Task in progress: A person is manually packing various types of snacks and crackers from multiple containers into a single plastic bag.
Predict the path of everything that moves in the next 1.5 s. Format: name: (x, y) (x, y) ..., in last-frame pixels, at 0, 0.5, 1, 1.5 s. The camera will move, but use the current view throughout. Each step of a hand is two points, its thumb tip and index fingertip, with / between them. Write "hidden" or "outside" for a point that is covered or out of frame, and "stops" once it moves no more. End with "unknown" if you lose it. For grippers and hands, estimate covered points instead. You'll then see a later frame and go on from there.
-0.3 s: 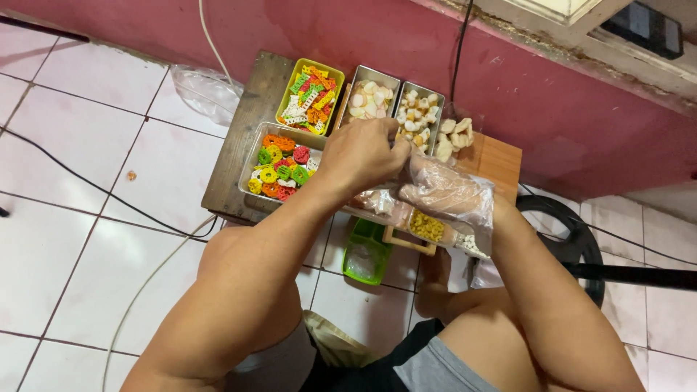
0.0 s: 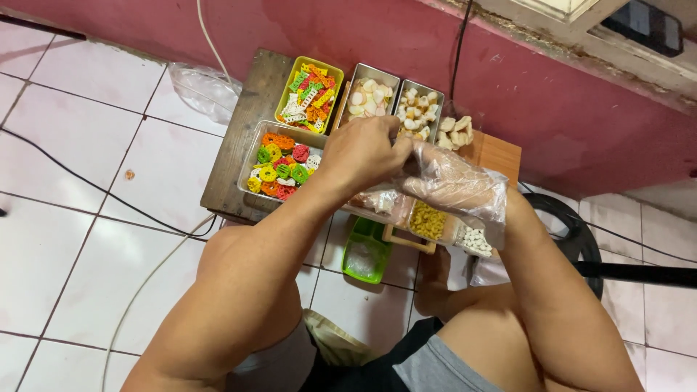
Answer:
clear plastic packing bag: (399, 179) (404, 181) (416, 158) (465, 139)
left hand: (407, 139)/(391, 151) (416, 146)/(395, 157) (396, 119)/(388, 138) (434, 112)/(433, 110)
right hand: (405, 187)/(395, 174) (408, 204)/(399, 195) (486, 167)/(501, 111) (511, 140)/(514, 133)

